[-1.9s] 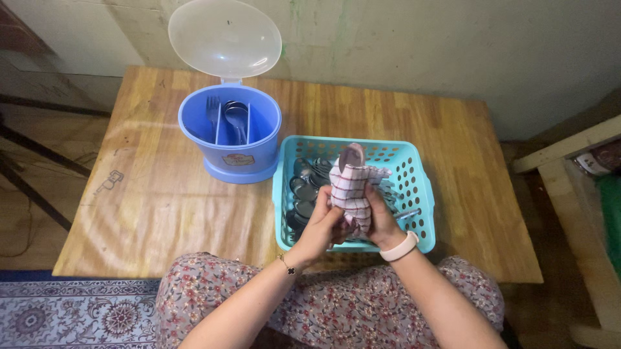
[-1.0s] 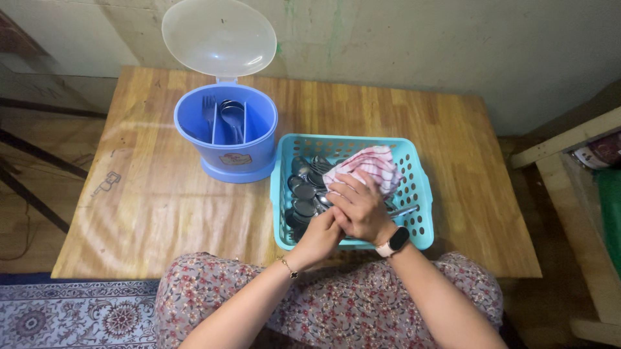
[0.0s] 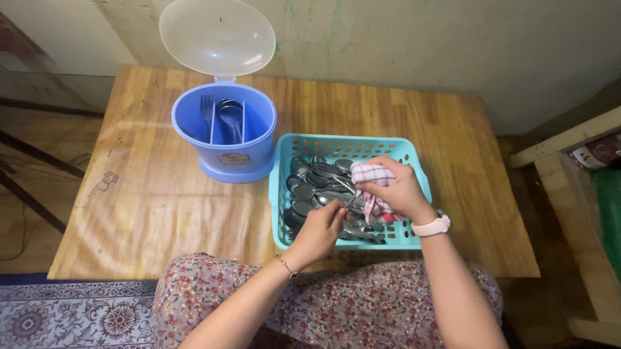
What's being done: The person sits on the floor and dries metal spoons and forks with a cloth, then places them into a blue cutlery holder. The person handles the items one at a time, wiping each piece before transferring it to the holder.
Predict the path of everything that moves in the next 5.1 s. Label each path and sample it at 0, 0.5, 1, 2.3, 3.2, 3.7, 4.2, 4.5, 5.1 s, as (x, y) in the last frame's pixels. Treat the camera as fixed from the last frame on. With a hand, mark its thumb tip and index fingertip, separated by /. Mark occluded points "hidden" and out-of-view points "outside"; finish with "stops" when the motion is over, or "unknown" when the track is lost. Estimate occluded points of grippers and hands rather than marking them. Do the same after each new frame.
red and white checked cloth: (374, 186) (394, 167) (376, 186) (347, 203) (328, 219) (338, 221) (371, 187) (356, 198) (359, 147)
metal spoon: (351, 200) (367, 200) (358, 219) (345, 174) (317, 172) (327, 170) (331, 176) (348, 197) (330, 162)
left hand: (343, 212)/(344, 218) (356, 222)/(357, 234) (357, 226)/(359, 238) (334, 188)/(329, 187) (317, 173)/(318, 169) (329, 184)/(328, 181) (329, 187)/(330, 188) (341, 208)/(344, 199) (295, 170)/(289, 152)
right hand: (360, 187)/(363, 170) (389, 154)/(396, 151) (400, 167)/(383, 165) (340, 199)/(339, 184) (319, 222)/(319, 199) (327, 216)/(327, 197) (368, 177)/(370, 161) (349, 194)/(352, 177) (350, 144)/(360, 129)

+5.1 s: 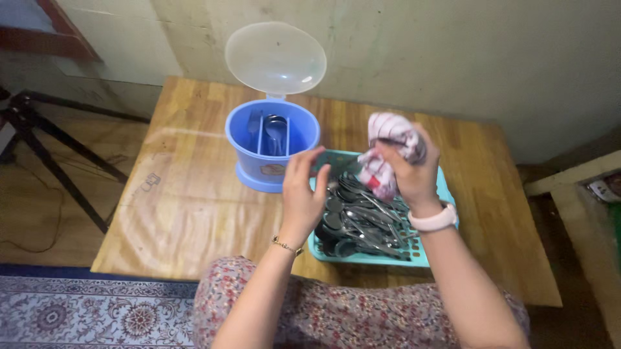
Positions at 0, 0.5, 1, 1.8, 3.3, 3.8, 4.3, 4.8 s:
red and white checked cloth: (388, 150) (303, 122) (303, 106) (379, 198) (385, 178) (384, 177) (421, 159) (377, 180)
metal spoon: (354, 165) (284, 121) (266, 119) stops
metal fork: hidden hidden hidden hidden (380, 160) (386, 175) (387, 202) (378, 180)
left hand: (325, 170)/(320, 152) (289, 147)/(278, 133) (291, 145)/(278, 129) (356, 188)/(345, 171) (366, 189)/(370, 185) (370, 197)/(373, 201) (377, 219)/(379, 231) (367, 206)/(371, 217)
right hand: (379, 147)/(390, 133) (288, 118)/(297, 100) (290, 93)/(294, 80) (375, 200)/(375, 182) (376, 181)/(387, 153) (374, 181)/(393, 158) (415, 159)/(437, 138) (365, 193)/(388, 169)

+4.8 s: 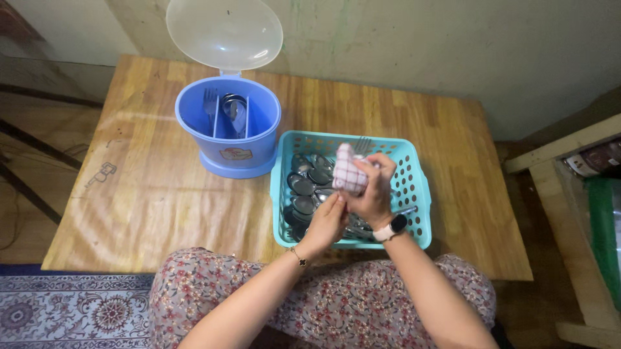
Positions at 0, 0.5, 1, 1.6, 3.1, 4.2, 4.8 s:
red and white checked cloth: (349, 172) (340, 183) (343, 180) (344, 169) (372, 158) (379, 163) (333, 180)
metal fork: (351, 172) (343, 159) (347, 158) (335, 196) (355, 194) (351, 191) (326, 182)
left hand: (342, 198)/(347, 210) (333, 195)/(343, 185) (334, 193)/(342, 192) (334, 201)/(337, 212) (348, 212)/(348, 226) (346, 207)/(346, 220) (327, 193)/(333, 196)
right hand: (338, 186)/(359, 160) (330, 207)/(347, 179) (335, 193)/(355, 174) (331, 183)/(344, 161) (392, 140)/(364, 140) (388, 153)/(383, 147) (361, 184)/(346, 173)

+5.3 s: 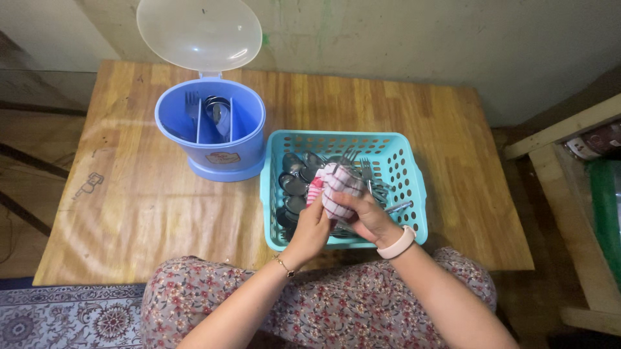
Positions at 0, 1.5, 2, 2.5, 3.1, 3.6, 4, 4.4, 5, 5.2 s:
red and white checked cloth: (336, 188) (373, 160) (380, 162) (361, 173) (343, 184) (348, 178) (374, 158) (377, 155) (342, 188) (345, 182)
metal fork: (336, 179) (356, 206) (356, 200) (342, 182) (341, 183) (344, 190) (355, 214) (344, 198) stops
left hand: (329, 206)/(335, 194) (351, 224)/(357, 237) (353, 221)/(355, 232) (341, 206)/(345, 213) (340, 211)/(341, 220) (347, 213)/(342, 225) (356, 234)/(356, 246) (349, 215)/(350, 223) (344, 221)/(335, 225) (349, 220)/(339, 226)
right hand: (338, 196)/(329, 180) (367, 151)/(369, 145) (394, 145)/(376, 147) (378, 161)/(362, 158) (336, 180)/(334, 175) (342, 173)/(338, 166) (367, 153)/(374, 143) (395, 146)/(382, 138) (332, 193)/(328, 177) (337, 186)/(334, 169)

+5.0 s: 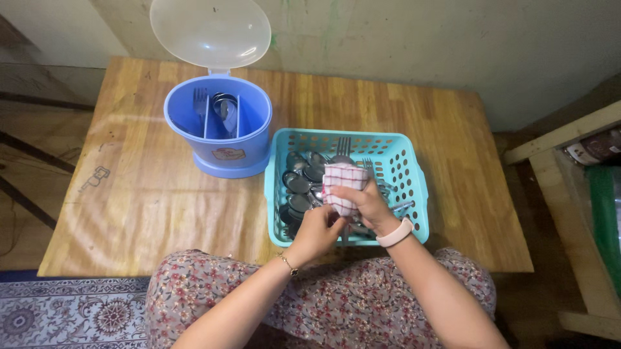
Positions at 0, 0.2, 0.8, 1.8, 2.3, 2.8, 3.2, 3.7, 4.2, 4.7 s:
red and white checked cloth: (343, 186) (346, 181) (352, 177) (383, 159) (342, 184) (358, 169) (375, 157) (369, 160) (336, 191) (350, 175)
metal fork: (343, 189) (346, 192) (347, 203) (342, 195) (343, 194) (350, 205) (357, 214) (343, 195) (337, 193) (346, 198)
left hand: (345, 220)/(336, 223) (350, 219)/(340, 225) (351, 225)/(346, 228) (348, 219)/(345, 223) (346, 223)/(344, 222) (354, 230)/(347, 232) (358, 240)/(353, 249) (350, 221)/(345, 225) (338, 224)/(337, 224) (350, 223)/(342, 226)
right hand: (334, 191)/(331, 175) (339, 184)/(336, 168) (347, 174)/(343, 166) (399, 147)/(385, 138) (333, 188)/(332, 172) (349, 167)/(349, 154) (366, 156)/(375, 147) (382, 149)/(366, 146) (326, 209)/(320, 187) (339, 183)/(339, 171)

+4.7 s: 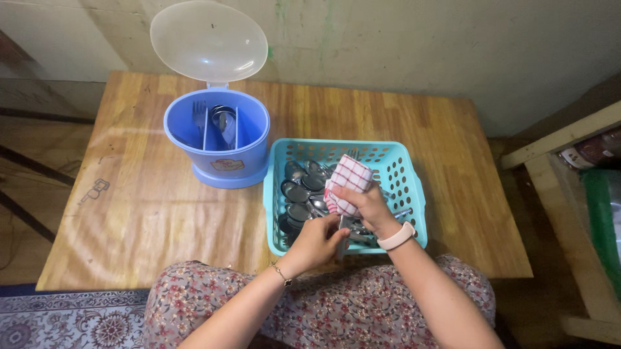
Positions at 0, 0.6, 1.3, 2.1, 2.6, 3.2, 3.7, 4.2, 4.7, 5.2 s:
red and white checked cloth: (347, 182) (348, 183) (344, 191) (373, 167) (395, 160) (347, 190) (374, 168) (354, 174) (350, 183) (373, 165)
metal fork: (344, 206) (339, 218) (340, 216) (351, 215) (350, 200) (342, 201) (352, 219) (337, 195) (344, 211) (352, 219)
left hand: (349, 231)/(340, 233) (345, 236)/(335, 236) (344, 228)/(333, 229) (352, 240)/(339, 243) (348, 231)/(338, 237) (344, 228)/(337, 226) (350, 245)/(340, 252) (341, 222)/(336, 229) (347, 232)/(340, 233) (354, 241)/(346, 245)
right hand: (337, 190)/(337, 179) (338, 191)/(338, 174) (336, 202)/(332, 185) (360, 175)/(363, 159) (409, 148)/(392, 142) (340, 192)/(336, 179) (365, 166)/(367, 154) (371, 165)/(353, 160) (340, 189)/(339, 177) (363, 165)/(367, 157)

